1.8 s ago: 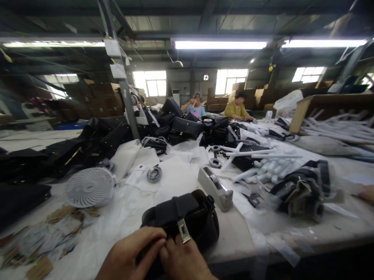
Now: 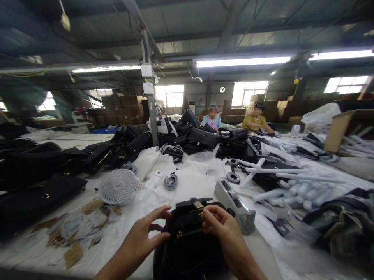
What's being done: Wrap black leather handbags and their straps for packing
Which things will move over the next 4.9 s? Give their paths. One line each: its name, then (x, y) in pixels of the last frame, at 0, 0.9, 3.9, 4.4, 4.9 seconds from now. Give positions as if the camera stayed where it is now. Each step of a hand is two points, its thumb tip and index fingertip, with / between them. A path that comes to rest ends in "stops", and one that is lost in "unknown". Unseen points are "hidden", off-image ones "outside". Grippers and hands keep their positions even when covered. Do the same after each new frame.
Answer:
black leather handbag with gold clasp: (190, 241) (195, 243) hidden hidden (232, 221)
left hand: (167, 232)/(171, 207) (169, 240)/(170, 227) unknown

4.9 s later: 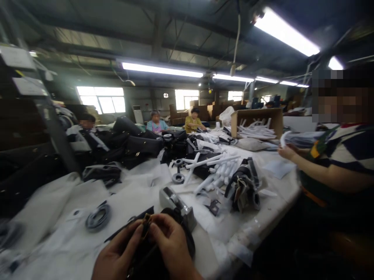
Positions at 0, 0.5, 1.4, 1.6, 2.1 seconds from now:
black leather handbag with gold clasp: (158, 245) (151, 258) (149, 259) (150, 255) (144, 260)
left hand: (141, 231)/(142, 225) (122, 234)/(130, 217) (115, 262)/(110, 249) (110, 261)/(107, 253) outside/(100, 273)
right hand: (148, 228)/(147, 222) (122, 245)/(114, 265) (117, 257)/(114, 278) (115, 261)/(103, 278) outside

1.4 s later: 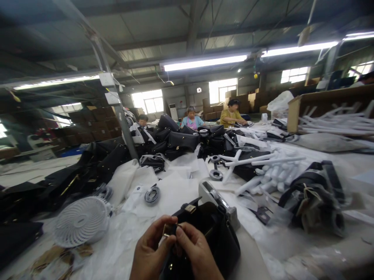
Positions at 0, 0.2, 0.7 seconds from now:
left hand: (176, 232)/(171, 221) (172, 230)/(168, 223) (158, 253)/(165, 236)
right hand: (178, 229)/(175, 244) (176, 232)/(167, 240) (165, 243)/(161, 250)

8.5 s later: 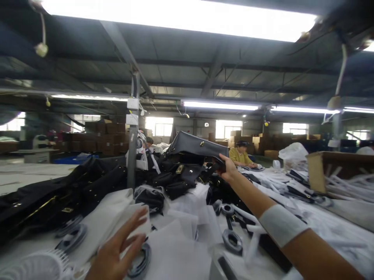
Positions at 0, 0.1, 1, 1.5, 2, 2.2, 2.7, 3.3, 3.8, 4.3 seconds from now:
black leather handbag with gold clasp: (198, 151) (197, 157) outside outside hidden outside hidden hidden hidden hidden
right hand: (219, 155)/(216, 157) (220, 166)/(219, 167) outside outside outside outside outside outside unknown

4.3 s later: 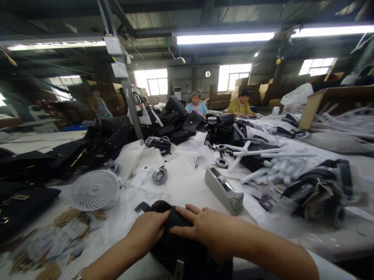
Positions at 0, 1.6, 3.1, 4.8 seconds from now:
black leather handbag with gold clasp: (178, 243) (185, 239) (181, 224) (177, 214)
left hand: (167, 228)/(174, 223) (159, 215)/(161, 223) (172, 203)/(166, 207) (181, 232)/(190, 222)
right hand: (210, 259)/(170, 233) (196, 238)/(187, 230) (195, 204)/(192, 191) (192, 207)/(191, 203)

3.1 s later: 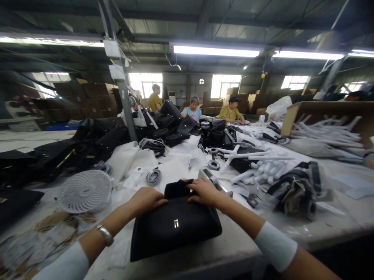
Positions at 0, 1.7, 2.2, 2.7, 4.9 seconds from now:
black leather handbag with gold clasp: (175, 222) (171, 214) (172, 214) (172, 214) hidden
white wrapping sheet: hidden (175, 166) (176, 171) (176, 160) (169, 206)
left hand: (167, 202)/(160, 207) (174, 231)/(183, 221) unknown
right hand: (189, 202)/(186, 191) (186, 206)/(184, 203) (179, 168)/(182, 167) (177, 171)/(169, 169) (169, 235)/(164, 218)

